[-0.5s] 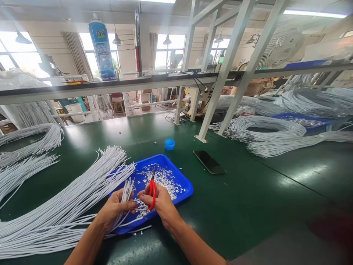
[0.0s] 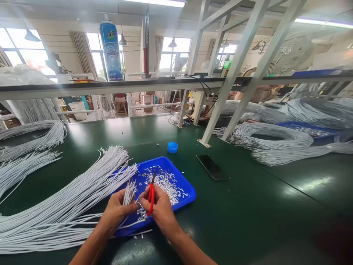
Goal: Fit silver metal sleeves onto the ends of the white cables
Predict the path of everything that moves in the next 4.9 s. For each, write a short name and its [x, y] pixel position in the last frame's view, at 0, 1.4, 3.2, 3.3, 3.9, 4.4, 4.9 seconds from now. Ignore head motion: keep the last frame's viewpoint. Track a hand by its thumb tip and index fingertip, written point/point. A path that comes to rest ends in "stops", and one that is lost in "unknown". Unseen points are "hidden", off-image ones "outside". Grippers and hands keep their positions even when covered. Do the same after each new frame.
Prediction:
red-handled scissors: [152, 195] [154, 184] [165, 191] [163, 188] [173, 181] [161, 191] [157, 197]
bunch of white cables: [128, 197] [134, 192] hidden [138, 192] [139, 193] [139, 198] [135, 194]
left hand: [179, 208]/[176, 201] [179, 195]/[176, 194] unknown
right hand: [180, 201]/[184, 198] [177, 184]/[180, 180] [184, 187]/[188, 186] [183, 185]/[185, 180] [192, 175]/[198, 175] [180, 192]/[185, 186] [177, 196]/[183, 192]

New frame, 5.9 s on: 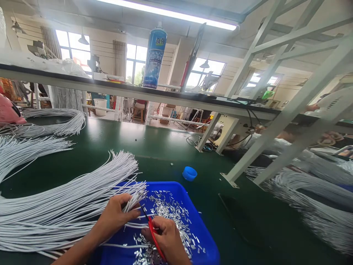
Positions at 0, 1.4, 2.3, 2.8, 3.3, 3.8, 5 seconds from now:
red-handled scissors: [152, 230] [155, 224] [154, 214] [154, 216] [168, 204] [167, 208] [159, 220]
bunch of white cables: [132, 202] [137, 204] [130, 198] [130, 199] [135, 204] hidden [139, 196]
left hand: [180, 213]/[175, 214] [184, 218]/[179, 227] [178, 206]/[174, 212] [179, 206]/[171, 215] [181, 216]/[181, 219] unknown
right hand: [183, 231]/[193, 242] [188, 221]/[189, 224] [194, 215]/[196, 216] [198, 217]/[194, 215] [196, 208]/[197, 204] [195, 216]/[195, 211] [188, 224]/[198, 234]

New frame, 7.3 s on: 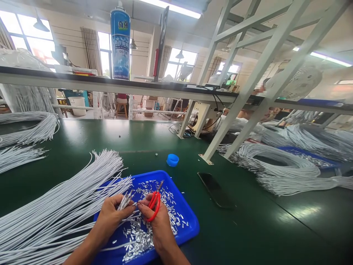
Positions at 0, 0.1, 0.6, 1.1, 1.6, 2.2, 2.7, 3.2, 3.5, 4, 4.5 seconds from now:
red-handled scissors: [155, 202] [155, 203] [154, 204] [157, 203] [155, 203] [153, 208] [146, 211] [146, 214] [157, 206] [156, 206] [148, 220]
bunch of white cables: [124, 203] [124, 203] [124, 205] [123, 204] [126, 205] [125, 203] [118, 197] [118, 200] [118, 201] [119, 200] [119, 203]
left hand: [175, 207]/[171, 211] [175, 207]/[171, 211] [175, 207]/[169, 214] [174, 205]/[168, 212] [174, 208]/[169, 215] [174, 205]/[169, 212] [169, 199]/[168, 199] [171, 202]/[169, 203] [171, 199]/[172, 209] [173, 202]/[173, 203] [171, 200]/[173, 199]
right hand: [178, 205]/[185, 199] [178, 205]/[185, 199] [179, 206]/[185, 201] [180, 203]/[187, 202] [179, 205]/[186, 201] [179, 209]/[184, 204] [184, 207]/[185, 206] [186, 204]/[186, 209] [184, 201]/[186, 203] [183, 204]/[185, 202] [177, 217]/[185, 227]

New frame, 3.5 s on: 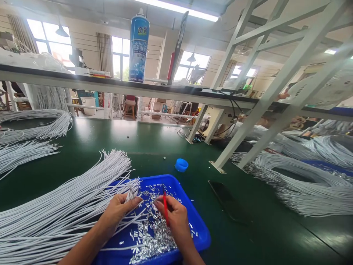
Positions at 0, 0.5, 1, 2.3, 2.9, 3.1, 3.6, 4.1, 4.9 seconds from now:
red-handled scissors: [165, 206] [165, 206] [157, 219] [152, 223] [152, 211] [163, 204] [161, 203] [156, 212] [176, 200]
bunch of white cables: [130, 197] [131, 196] [131, 200] [130, 202] [137, 204] [135, 204] [128, 203] [130, 210] [127, 208]
left hand: [181, 201]/[181, 211] [183, 204]/[182, 204] [180, 202]/[182, 201] [181, 205]/[178, 215] [186, 212]/[178, 220] [186, 218]/[184, 220] [182, 211]/[180, 209] [183, 218]/[183, 225] [183, 214]/[180, 211]
right hand: [193, 204]/[195, 206] [192, 207]/[193, 205] [185, 219]/[193, 231] [183, 224]/[191, 231] [189, 211]/[194, 214] [190, 211]/[197, 212] [192, 203]/[194, 201] [187, 209]/[188, 217] [213, 188]/[214, 203]

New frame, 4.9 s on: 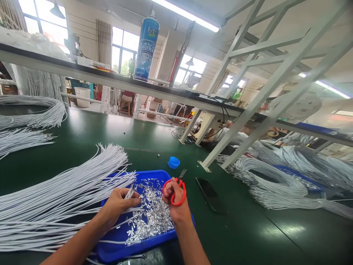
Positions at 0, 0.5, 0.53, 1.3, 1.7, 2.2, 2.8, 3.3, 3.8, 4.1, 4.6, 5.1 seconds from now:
red-handled scissors: [175, 190] [155, 195] [154, 196] [151, 201] [165, 191] [152, 197] [151, 209] [150, 210] [150, 207] [156, 200] stops
bunch of white cables: [129, 195] [129, 190] [129, 190] [128, 189] [127, 195] [128, 192] [127, 188] [127, 192] [126, 191] [129, 195] [133, 195] [127, 188]
left hand: [181, 201]/[178, 200] [180, 194]/[178, 195] [180, 193]/[178, 194] [178, 193]/[176, 191] [175, 200]/[175, 199] [179, 194]/[176, 197] [176, 188]/[174, 190] [176, 190]/[174, 195] [175, 190]/[172, 197] [180, 195]/[173, 204] [182, 203]/[180, 204] [177, 191]/[174, 195]
right hand: [209, 180]/[209, 193] [182, 194]/[185, 193] [183, 196]/[186, 195] [190, 195]/[191, 204] [190, 188]/[190, 187] [181, 195]/[182, 200] [180, 205]/[190, 214] [180, 204]/[192, 215] [180, 206]/[187, 211] [184, 195]/[181, 197] [186, 194]/[187, 205] [188, 197]/[193, 198]

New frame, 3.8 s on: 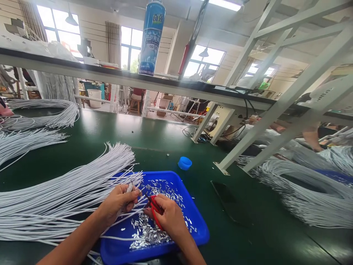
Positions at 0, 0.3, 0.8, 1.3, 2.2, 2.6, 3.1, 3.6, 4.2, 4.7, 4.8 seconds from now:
red-handled scissors: [154, 208] [160, 201] [161, 200] [159, 199] [160, 199] [162, 193] [156, 197] [149, 201] [148, 217] stops
bunch of white cables: [130, 191] [133, 195] [136, 195] [132, 187] [133, 185] [135, 188] [130, 192] [127, 196] [124, 192] stops
left hand: [179, 192]/[177, 200] [184, 199]/[177, 207] [187, 207]/[184, 208] [181, 193]/[179, 197] [180, 194]/[178, 195] [182, 200]/[181, 203] [179, 209]/[176, 205] [174, 205]/[173, 205] [173, 198]/[173, 200] stops
right hand: [185, 209]/[193, 215] [189, 198]/[186, 200] [191, 198]/[193, 209] [194, 201]/[200, 202] [193, 199]/[199, 213] [190, 198]/[188, 197] [186, 201]/[190, 209] [179, 198]/[184, 208] [180, 216]/[192, 227] [179, 215]/[189, 225] [178, 216]/[189, 225]

